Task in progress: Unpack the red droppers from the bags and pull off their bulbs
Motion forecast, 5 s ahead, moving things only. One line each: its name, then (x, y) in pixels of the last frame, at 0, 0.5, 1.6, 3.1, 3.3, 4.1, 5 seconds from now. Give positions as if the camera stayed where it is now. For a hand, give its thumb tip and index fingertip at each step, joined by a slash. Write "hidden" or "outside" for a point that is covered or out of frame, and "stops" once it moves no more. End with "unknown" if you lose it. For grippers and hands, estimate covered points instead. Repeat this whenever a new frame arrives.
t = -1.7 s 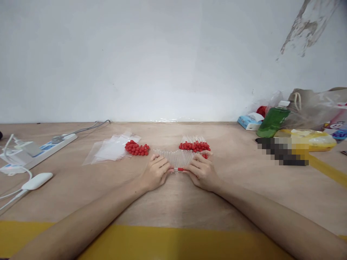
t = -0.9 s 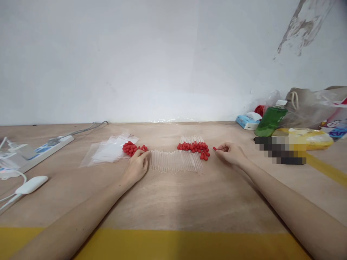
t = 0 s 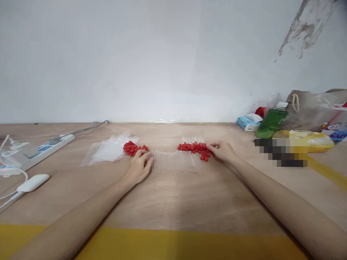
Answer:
red rubber dropper bulb: hidden (209, 142) (182, 173) (213, 149) hidden hidden hidden
clear glass dropper tube: hidden (204, 137) (174, 173) (152, 155) hidden hidden hidden
red rubber dropper bulb: hidden hidden hidden hidden hidden (209, 138) (181, 174)
clear glass dropper tube: hidden hidden hidden hidden hidden (202, 132) (173, 174)
left hand: (152, 158)/(153, 154) (152, 158)/(152, 152) (171, 173)/(172, 173) (155, 159)/(155, 155) (155, 158)/(155, 155) (154, 158)/(154, 150) (170, 173)/(171, 174)
right hand: (207, 146)/(208, 148) (209, 143)/(209, 147) (184, 173)/(184, 173) (213, 145)/(212, 146) (209, 145)/(209, 145) (209, 139)/(208, 140) (183, 174)/(183, 174)

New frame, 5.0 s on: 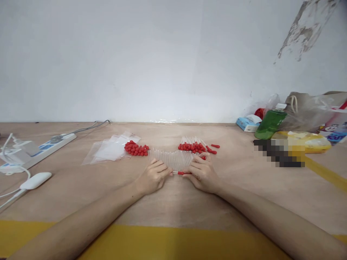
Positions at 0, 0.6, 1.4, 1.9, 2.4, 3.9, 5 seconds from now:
red rubber dropper bulb: (182, 173) (215, 145) (215, 146) hidden hidden hidden hidden
clear glass dropper tube: (174, 173) (152, 149) (153, 154) hidden hidden hidden hidden
red rubber dropper bulb: hidden hidden hidden hidden (211, 145) (180, 172) (214, 146)
clear glass dropper tube: hidden hidden hidden hidden (204, 140) (173, 172) (153, 153)
left hand: (171, 172)/(172, 173) (149, 152)/(155, 146) (155, 156)/(156, 152) (155, 156)/(156, 153) (156, 157)/(156, 152) (171, 170)/(172, 171) (157, 157)/(157, 154)
right hand: (184, 173)/(184, 173) (216, 145)/(214, 142) (218, 145)/(217, 148) (206, 150)/(209, 151) (212, 143)/(211, 147) (185, 173)/(184, 173) (214, 147)/(213, 149)

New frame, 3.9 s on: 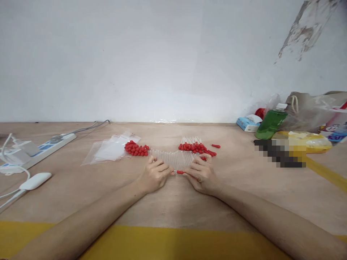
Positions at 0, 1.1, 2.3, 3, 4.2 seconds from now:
red rubber dropper bulb: (181, 172) (214, 146) hidden hidden hidden
clear glass dropper tube: (173, 172) (154, 153) hidden hidden hidden
red rubber dropper bulb: hidden hidden hidden (186, 167) (218, 144)
clear glass dropper tube: hidden hidden hidden (175, 167) (154, 151)
left hand: (172, 170)/(172, 171) (157, 157)/(157, 154) (158, 159)/(158, 156) (168, 169)/(174, 162) (153, 152)/(158, 149)
right hand: (186, 173)/(184, 174) (214, 147)/(213, 149) (201, 143)/(203, 150) (193, 170)/(190, 169) (218, 146)/(218, 142)

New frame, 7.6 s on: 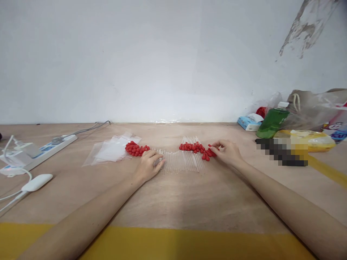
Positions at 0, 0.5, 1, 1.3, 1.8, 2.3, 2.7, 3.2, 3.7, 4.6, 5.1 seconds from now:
red rubber dropper bulb: hidden hidden hidden hidden (198, 162) (185, 173) (185, 174) (186, 176) (207, 166) (218, 145) hidden
clear glass dropper tube: hidden hidden hidden hidden (182, 162) (177, 172) (177, 174) (177, 175) (160, 162) (158, 158) hidden
left hand: (164, 159)/(164, 158) (167, 173)/(171, 158) (165, 171)/(170, 160) (169, 176)/(171, 160) (167, 165)/(169, 152) (174, 172)/(175, 172) (173, 174)/(175, 173) (172, 174)/(175, 174) (162, 166)/(164, 167) (157, 163)/(160, 156) (160, 168)/(165, 159)
right hand: (213, 147)/(212, 147) (211, 146)/(211, 147) (196, 142)/(201, 149) (199, 139)/(201, 145) (201, 162)/(199, 161) (191, 172)/(189, 172) (193, 175)/(189, 175) (194, 177)/(190, 177) (207, 170)/(204, 169) (221, 147)/(221, 146) (220, 145)/(219, 145)

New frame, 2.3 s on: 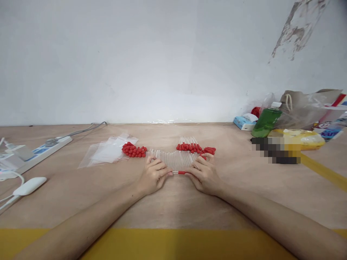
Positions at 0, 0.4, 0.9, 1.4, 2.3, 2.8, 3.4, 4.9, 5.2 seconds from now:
red rubber dropper bulb: (182, 173) (182, 175) (182, 176) (204, 166) (214, 145) hidden hidden hidden hidden
clear glass dropper tube: (174, 173) (174, 175) (174, 175) (158, 163) (155, 159) hidden hidden hidden hidden
red rubber dropper bulb: hidden hidden hidden hidden hidden hidden hidden (191, 169) (208, 148)
clear glass dropper tube: hidden hidden hidden hidden hidden hidden hidden (171, 169) (154, 150)
left hand: (171, 172)/(172, 172) (170, 174)/(172, 174) (169, 174)/(172, 175) (159, 167)/(161, 168) (154, 164)/(157, 157) (157, 169)/(162, 160) (156, 171)/(161, 159) (162, 169)/(164, 170) (150, 154)/(154, 151)
right hand: (188, 172)/(186, 172) (190, 175)/(186, 175) (191, 177)/(187, 176) (204, 169)/(201, 168) (217, 147)/(217, 145) (216, 145)/(215, 145) (200, 145)/(203, 147) (197, 169)/(194, 169) (213, 150)/(208, 145)

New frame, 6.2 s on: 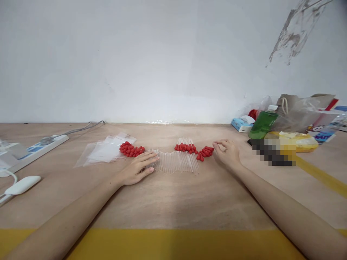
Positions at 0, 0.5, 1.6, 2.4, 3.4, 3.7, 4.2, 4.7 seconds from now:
red rubber dropper bulb: hidden hidden (189, 164) (183, 174) (206, 153) hidden hidden hidden
clear glass dropper tube: hidden hidden (174, 164) (174, 174) (164, 158) hidden hidden hidden
left hand: (153, 169)/(161, 159) (158, 170)/(164, 159) (165, 167)/(169, 157) (167, 174)/(169, 174) (166, 173)/(168, 158) (165, 171)/(168, 163) (177, 179)/(177, 163) (209, 172)/(188, 144)
right hand: (214, 144)/(213, 144) (192, 145)/(198, 151) (193, 163)/(189, 158) (188, 173)/(187, 174) (202, 153)/(204, 154) (202, 159)/(203, 152) (202, 150)/(202, 152) (194, 149)/(198, 154)

